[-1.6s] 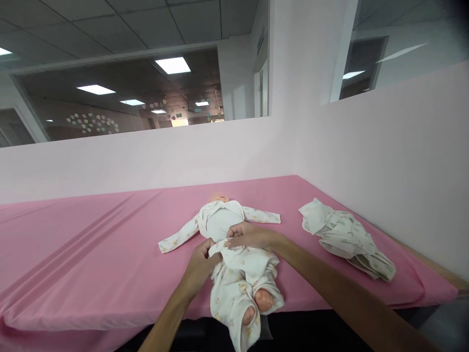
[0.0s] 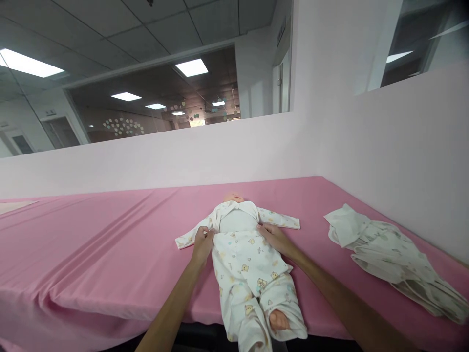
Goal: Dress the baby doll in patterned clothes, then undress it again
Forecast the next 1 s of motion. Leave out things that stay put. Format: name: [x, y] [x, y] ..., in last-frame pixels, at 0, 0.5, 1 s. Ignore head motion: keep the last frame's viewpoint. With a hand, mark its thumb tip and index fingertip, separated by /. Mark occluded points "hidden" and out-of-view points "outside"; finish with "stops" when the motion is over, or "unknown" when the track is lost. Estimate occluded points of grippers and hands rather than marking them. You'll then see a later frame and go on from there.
left hand: [216, 230]/[211, 235] [214, 225]/[217, 230] [214, 212]/[222, 213]
right hand: [258, 226]/[269, 236] [264, 236]/[267, 242] [266, 245]/[262, 246]

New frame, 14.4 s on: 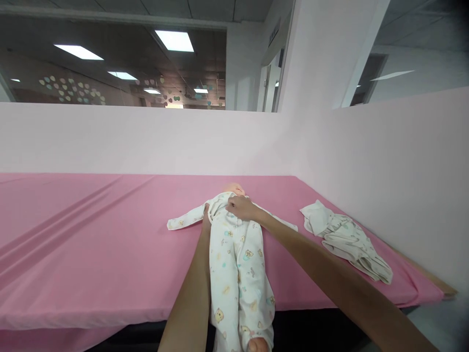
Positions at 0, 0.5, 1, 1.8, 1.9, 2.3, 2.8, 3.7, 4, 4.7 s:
white patterned baby pants: [238, 269] [241, 268] [263, 273] stops
white patterned baby shirt: [225, 199] [225, 199] [225, 199] [240, 205] [242, 205] [240, 205] [237, 214] [243, 216] [239, 216] [238, 223]
right hand: [229, 206]/[234, 211] [232, 203]/[235, 207] [255, 210]/[256, 204] [258, 220]/[256, 223] [255, 218]/[254, 222] [257, 218]/[256, 216] [262, 231]/[266, 240] [253, 239]/[259, 247] [239, 207]/[240, 212] unknown

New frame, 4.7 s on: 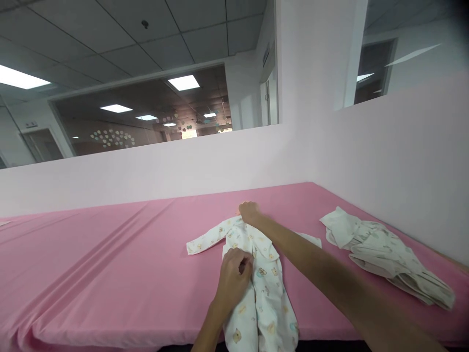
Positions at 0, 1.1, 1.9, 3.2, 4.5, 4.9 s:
white patterned baby shirt: [248, 240] [250, 236] [245, 236] [245, 238] [249, 231] [253, 227]
left hand: [247, 262]/[253, 267] [245, 220]/[247, 218] unknown

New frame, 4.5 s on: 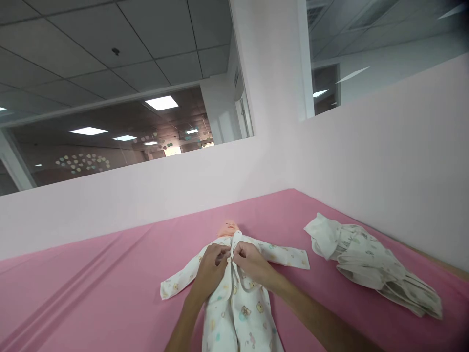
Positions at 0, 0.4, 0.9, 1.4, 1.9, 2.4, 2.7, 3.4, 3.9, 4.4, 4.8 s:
baby doll: [233, 267] [233, 267] [233, 267] [233, 267] [237, 265] [241, 258] [243, 258] [239, 262] [232, 256] [237, 256] [235, 260]
white patterned baby shirt: [232, 260] [236, 253] [262, 257] [261, 258] [203, 287] [203, 289] [199, 290] [195, 290] [271, 260] [273, 259] [276, 256]
left hand: [228, 254]/[233, 251] [237, 261]/[233, 265] [189, 261]/[187, 264] [183, 260]/[183, 257] [191, 269]/[196, 267] [182, 282]/[181, 284] [182, 283]/[178, 290] [175, 260]/[183, 264] [183, 240]/[186, 244] [250, 239]/[248, 245] [247, 243]/[249, 246]
right hand: [238, 259]/[238, 260] [255, 247]/[256, 249] [299, 256]/[307, 260] unknown

